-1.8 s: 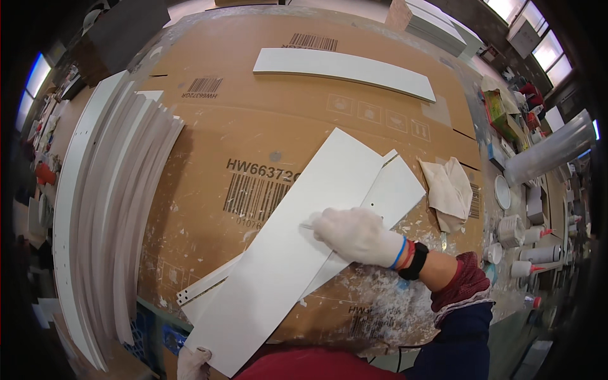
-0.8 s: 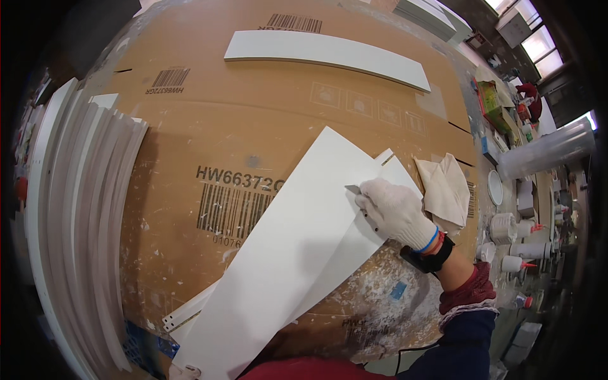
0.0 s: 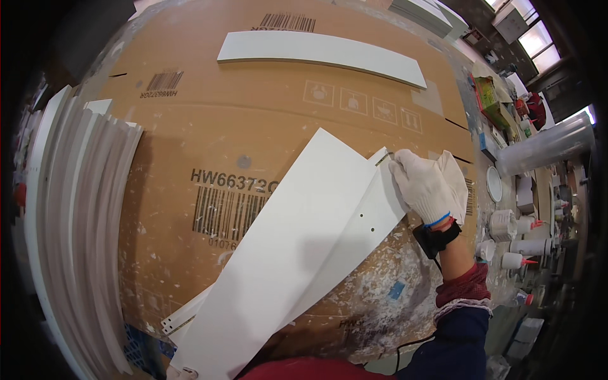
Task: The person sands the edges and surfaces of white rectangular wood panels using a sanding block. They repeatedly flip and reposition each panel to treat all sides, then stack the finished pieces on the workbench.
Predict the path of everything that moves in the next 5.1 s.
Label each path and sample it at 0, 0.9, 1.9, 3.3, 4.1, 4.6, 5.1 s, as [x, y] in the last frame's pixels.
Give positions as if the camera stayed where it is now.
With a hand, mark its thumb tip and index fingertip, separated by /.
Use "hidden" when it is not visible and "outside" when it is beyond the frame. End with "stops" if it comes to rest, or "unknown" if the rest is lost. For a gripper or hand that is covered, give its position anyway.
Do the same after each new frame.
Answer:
white rectangular wood panel: [279, 247] [277, 249] [248, 295] [224, 346] [219, 351] [216, 343] [214, 349]
small metal scraper blade: [391, 156] [314, 208] [315, 141] hidden [269, 256] hidden hidden
left hand: [195, 367]/[192, 355] [191, 370]/[189, 359] [197, 363]/[197, 353] [185, 360]/[204, 356] [219, 376]/[229, 368] [223, 375]/[230, 365] [225, 377]/[232, 373]
right hand: [393, 168]/[398, 167] [331, 228]/[321, 215] [321, 150]/[330, 147] [224, 369]/[214, 367] [279, 247]/[288, 237] [187, 361]/[183, 357] [193, 370]/[185, 366]

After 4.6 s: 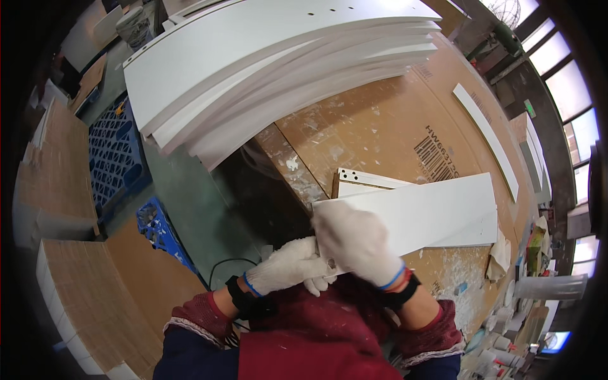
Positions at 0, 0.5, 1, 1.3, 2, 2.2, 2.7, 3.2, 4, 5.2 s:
white rectangular wood panel: [418, 215] [421, 215] [421, 217] [422, 218] [422, 218] [428, 220] [434, 211] [391, 216] [411, 215] [415, 215]
small metal scraper blade: hidden hidden hidden [396, 200] [423, 258] [433, 263] [433, 276] [434, 277] [436, 278] [425, 272]
left hand: [337, 265]/[337, 263] [337, 269]/[335, 272] [332, 273]/[331, 270] [306, 259]/[314, 259] [296, 241]/[310, 205] [304, 247]/[322, 216] [315, 241]/[313, 223] [237, 225]/[240, 229] [274, 217]/[268, 222] [264, 229]/[260, 233]
right hand: [323, 222]/[323, 215] [303, 238]/[301, 227] [304, 233]/[303, 226] [394, 211]/[397, 205] [418, 264]/[416, 262] [431, 270]/[430, 267] [442, 269]/[445, 265] [435, 263]/[452, 235] [464, 278]/[480, 266] [413, 284]/[424, 276]

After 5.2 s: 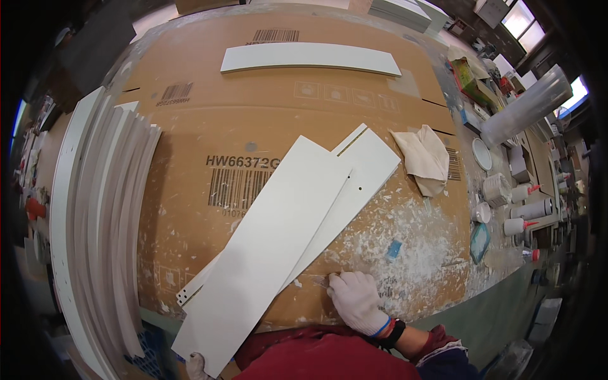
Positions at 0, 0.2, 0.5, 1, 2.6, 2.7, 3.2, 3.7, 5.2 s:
small metal scraper blade: [324, 284] [321, 289] [325, 257] [322, 214] [367, 173] [370, 172] [368, 172] [362, 175] [351, 159]
left hand: [196, 349]/[204, 345] [193, 348]/[201, 343] [182, 348]/[190, 344] [169, 347]/[179, 344] [190, 352]/[189, 336] [191, 353]/[190, 338] [190, 349]/[188, 338] [188, 349]/[189, 337] [186, 345]/[187, 339]
right hand: [330, 293]/[332, 281] [327, 298]/[330, 291] [329, 271]/[328, 263] [331, 219]/[330, 210] [372, 182]/[374, 174] [372, 182]/[375, 176] [369, 181]/[371, 175] [368, 181]/[369, 175] [354, 167]/[357, 165]

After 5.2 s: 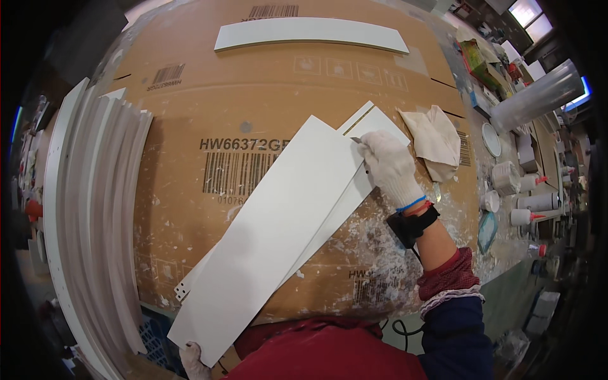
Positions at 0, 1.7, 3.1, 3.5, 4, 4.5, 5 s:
white rectangular wood panel: [275, 233] [284, 237] [282, 238] [284, 238] [274, 251] [250, 340] [219, 301]
small metal scraper blade: [358, 141] [350, 108] [353, 127] [337, 105] [384, 120] [388, 132] [388, 132]
left hand: [188, 336]/[190, 329] [193, 334]/[193, 326] [195, 336]/[196, 326] [197, 340]/[195, 328] [195, 350]/[190, 344] outside [172, 364]/[154, 362]
right hand: [361, 149]/[363, 147] [351, 119]/[351, 116] [357, 136]/[357, 131] [343, 111]/[345, 106] [384, 145]/[387, 135] [374, 209]/[346, 204] [287, 220]/[283, 198]

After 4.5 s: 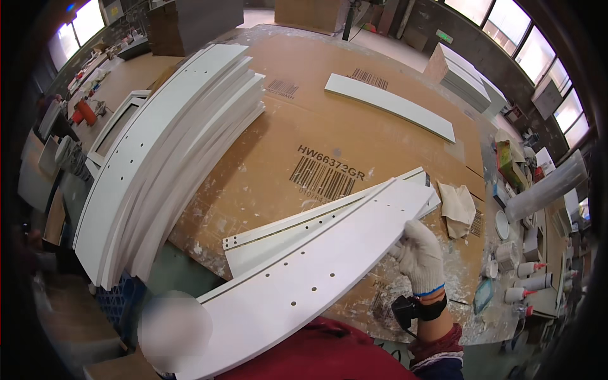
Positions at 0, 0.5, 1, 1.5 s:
white rectangular wood panel: [309, 277] [268, 259] [265, 234] [125, 166]
left hand: [203, 355]/[196, 334] [167, 306]/[146, 295] [181, 305]/[177, 286] [64, 266]/[83, 263]
right hand: [413, 217]/[394, 214] [347, 218]/[347, 205] [365, 188]/[362, 170] [203, 79]/[204, 89]

